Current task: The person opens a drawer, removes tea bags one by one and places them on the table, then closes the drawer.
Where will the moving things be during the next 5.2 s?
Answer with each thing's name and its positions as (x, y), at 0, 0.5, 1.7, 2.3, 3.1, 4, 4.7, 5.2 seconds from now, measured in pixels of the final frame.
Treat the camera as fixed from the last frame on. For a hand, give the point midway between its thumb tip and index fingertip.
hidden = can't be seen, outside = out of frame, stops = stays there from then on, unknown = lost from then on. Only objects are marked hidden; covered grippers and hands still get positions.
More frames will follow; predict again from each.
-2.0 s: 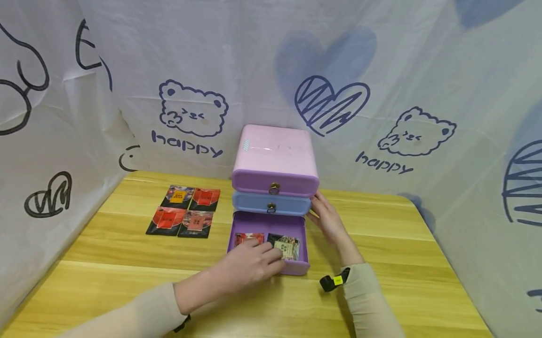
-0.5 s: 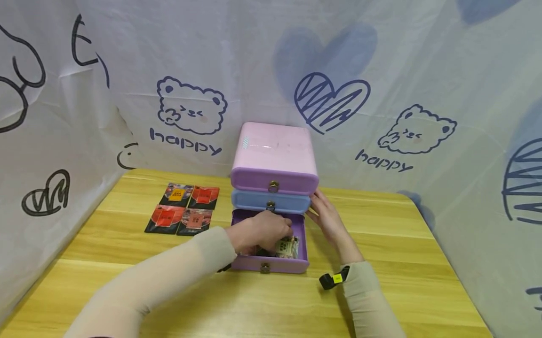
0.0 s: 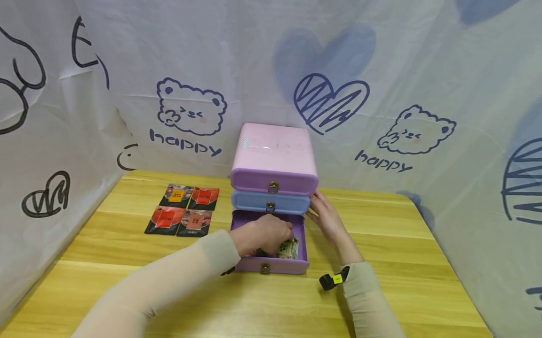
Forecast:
cream and black tea bag: (286, 248) (286, 248) (285, 237) (268, 224) (220, 215) hidden (159, 243) (160, 249)
left hand: (279, 243) (277, 244) (276, 233) (263, 224) (217, 217) (162, 228) (155, 244) (161, 255)

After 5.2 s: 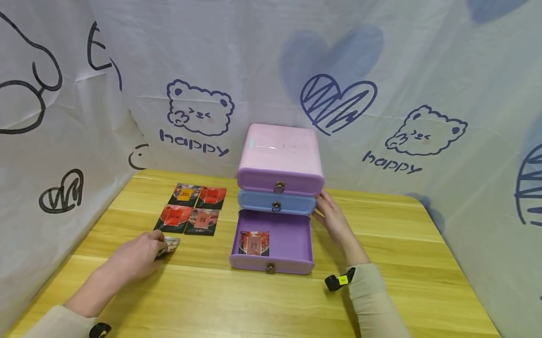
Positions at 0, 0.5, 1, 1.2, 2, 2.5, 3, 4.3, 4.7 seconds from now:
left hand: (168, 252) (172, 255) (172, 253) (174, 251) (176, 245) (195, 224) (220, 213) (261, 240) (260, 244)

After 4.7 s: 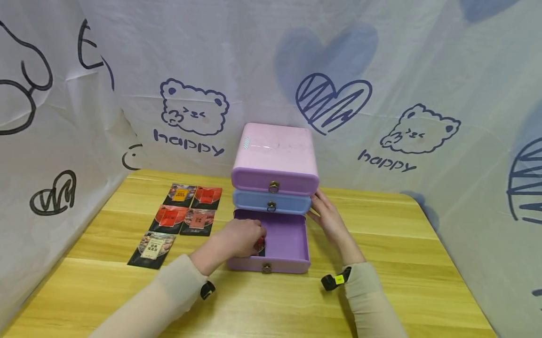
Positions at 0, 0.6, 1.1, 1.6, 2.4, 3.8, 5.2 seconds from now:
red and black tea bag: (258, 246) (260, 246) (261, 245) (261, 243) (258, 237) (250, 223) (221, 218)
left hand: (256, 243) (258, 245) (258, 246) (258, 243) (257, 233) (249, 220) (217, 219)

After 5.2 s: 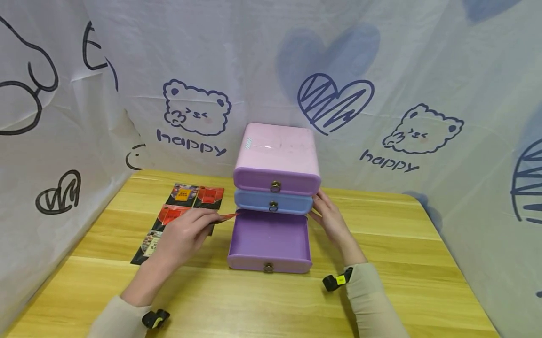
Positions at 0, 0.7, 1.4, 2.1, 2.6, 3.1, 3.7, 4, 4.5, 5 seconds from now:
red and black tea bag: (223, 218) (206, 229) (201, 243) (200, 247) (199, 250) (198, 251) (198, 252) (198, 252) (187, 250) (187, 250)
left hand: (219, 219) (198, 230) (194, 242) (195, 248) (193, 250) (194, 254) (193, 255) (192, 255) (205, 240) (238, 246)

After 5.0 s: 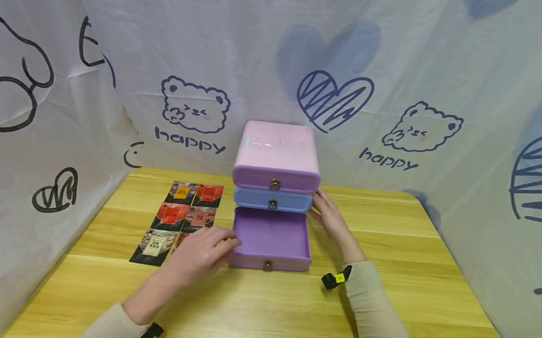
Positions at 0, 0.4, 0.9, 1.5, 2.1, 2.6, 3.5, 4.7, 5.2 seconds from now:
left hand: (237, 244) (262, 262) (272, 274) (273, 272) (270, 267) (272, 266) (272, 269) (269, 255) (270, 247)

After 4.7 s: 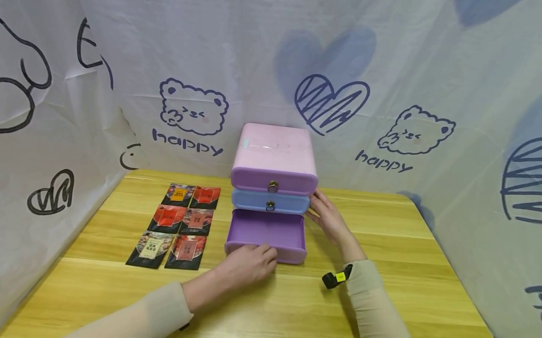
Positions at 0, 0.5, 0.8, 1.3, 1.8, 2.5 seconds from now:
purple drawer with pink front: (267, 237) (267, 233) (267, 230) (268, 226) (268, 223) (269, 219)
left hand: (267, 257) (268, 249) (268, 243) (268, 236) (270, 229) (268, 224)

